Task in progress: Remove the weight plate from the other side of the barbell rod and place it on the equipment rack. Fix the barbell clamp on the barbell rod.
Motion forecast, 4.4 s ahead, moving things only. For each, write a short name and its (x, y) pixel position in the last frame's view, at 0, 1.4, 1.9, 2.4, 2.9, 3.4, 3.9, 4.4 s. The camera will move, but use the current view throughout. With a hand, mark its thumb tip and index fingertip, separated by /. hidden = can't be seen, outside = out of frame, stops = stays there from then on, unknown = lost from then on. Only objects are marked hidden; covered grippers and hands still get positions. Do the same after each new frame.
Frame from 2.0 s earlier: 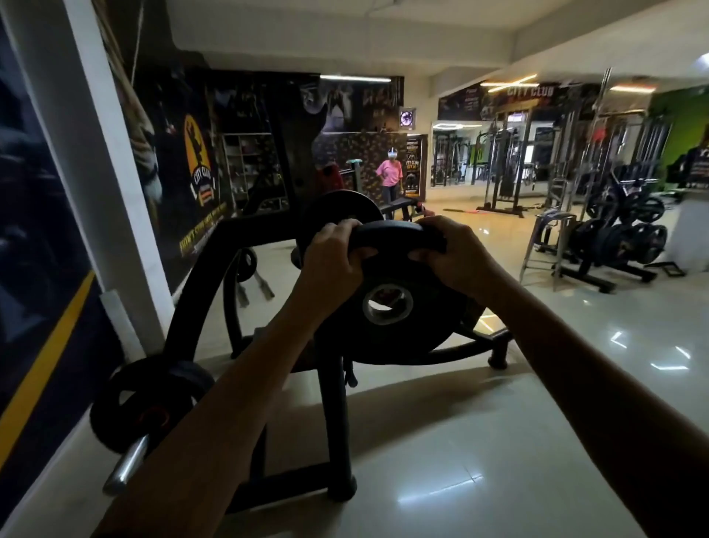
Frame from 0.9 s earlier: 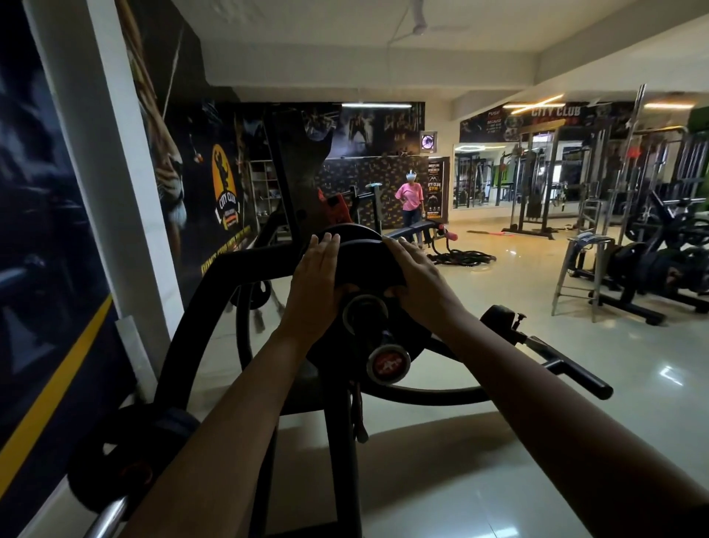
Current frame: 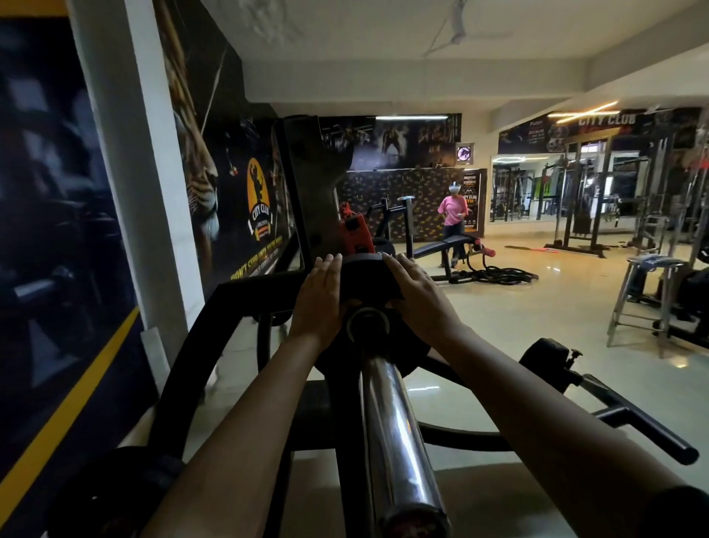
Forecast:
red barbell clamp: (354, 232) (354, 232) (354, 232) (354, 235) (357, 219) (390, 213) (447, 322) (441, 408)
left hand: (355, 290)/(335, 253) (515, 351)/(467, 290) (428, 264)/(391, 241) (407, 261)/(369, 256) (405, 259)/(371, 252) (418, 235)/(399, 228) (519, 333)/(499, 400) (465, 443)/(437, 469)
right hand: (393, 300)/(387, 253) (535, 355)/(523, 300) (446, 280)/(439, 255) (377, 254)/(371, 243) (383, 231)/(378, 229) (440, 231)/(428, 217) (532, 378)/(541, 360) (627, 482)/(587, 423)

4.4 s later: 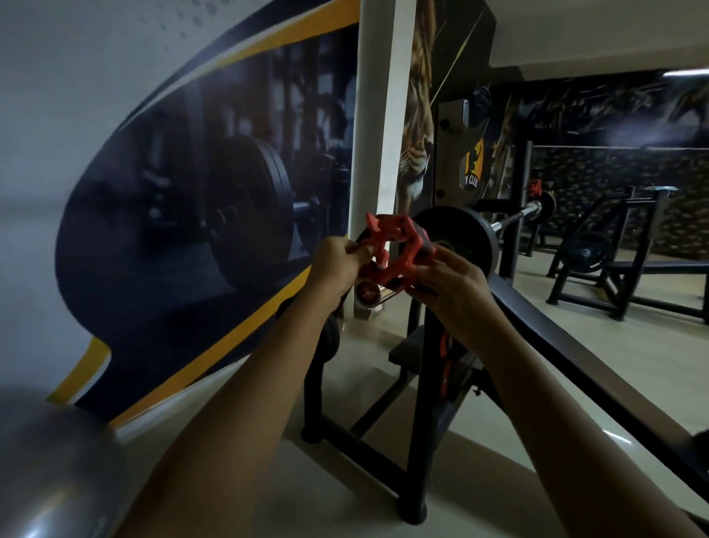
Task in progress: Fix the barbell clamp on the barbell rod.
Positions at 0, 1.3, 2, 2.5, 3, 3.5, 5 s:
red barbell clamp: (395, 252) (410, 260) (430, 247) (434, 250) (428, 245) (426, 249) (447, 255)
left hand: (376, 243)/(372, 257) (394, 235)/(394, 250) (446, 218)/(427, 233) (439, 217)/(428, 233) (435, 222)/(437, 240) (427, 233)/(431, 240) (487, 316)/(479, 271)
right hand: (416, 267)/(414, 245) (427, 263)/(433, 255) (446, 248)/(447, 259) (449, 255)/(449, 263) (441, 242)/(475, 217) (442, 243)/(476, 213) (511, 323)/(528, 272)

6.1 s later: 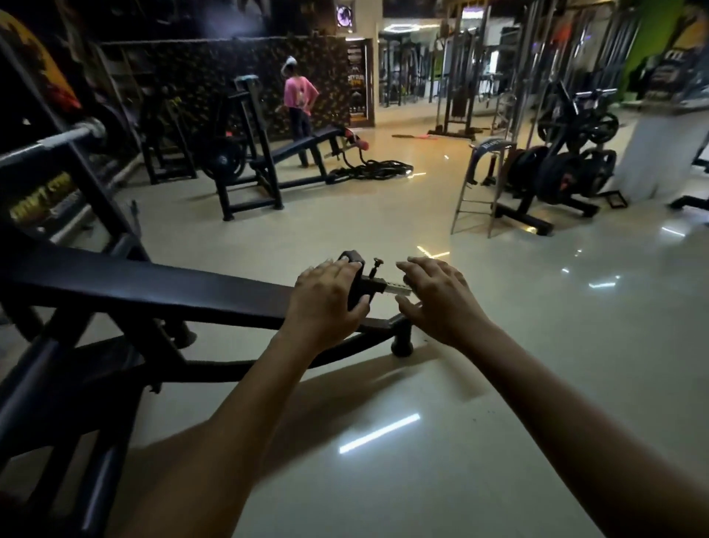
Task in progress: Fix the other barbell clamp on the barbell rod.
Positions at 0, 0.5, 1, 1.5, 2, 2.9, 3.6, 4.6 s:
left hand: (366, 294)/(356, 259) (461, 230)/(452, 213) (467, 194)/(459, 185) (441, 169)/(430, 169) (381, 157)/(371, 158) (252, 146)/(243, 143) (157, 134)/(145, 129) (82, 104)/(76, 102)
right hand: (397, 296)/(399, 258) (480, 223)/(477, 206) (480, 188)/(477, 179) (447, 168)/(442, 163) (384, 157)/(377, 153) (254, 145)/(245, 142) (151, 130)/(140, 124) (102, 101)/(88, 97)

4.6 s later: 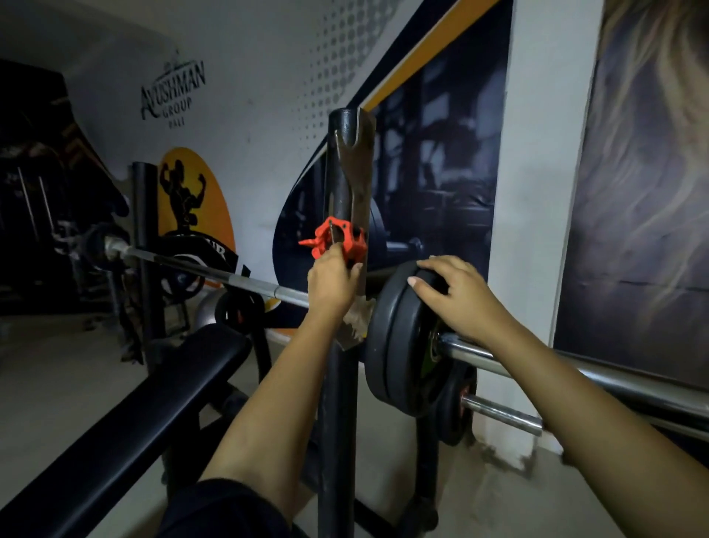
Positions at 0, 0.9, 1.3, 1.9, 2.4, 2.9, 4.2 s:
red barbell clamp: (338, 241) (416, 247) (681, 358) outside (657, 397) (525, 354) (444, 339)
left hand: (359, 264)/(345, 256) (420, 290)/(414, 274) outside/(705, 348) outside outside/(694, 393) (591, 354)/(596, 362) (474, 356)/(420, 309)
right hand: (410, 278)/(415, 259) (461, 227)/(453, 230) outside outside outside/(687, 375) (555, 327)/(547, 330) (472, 290)/(449, 308)

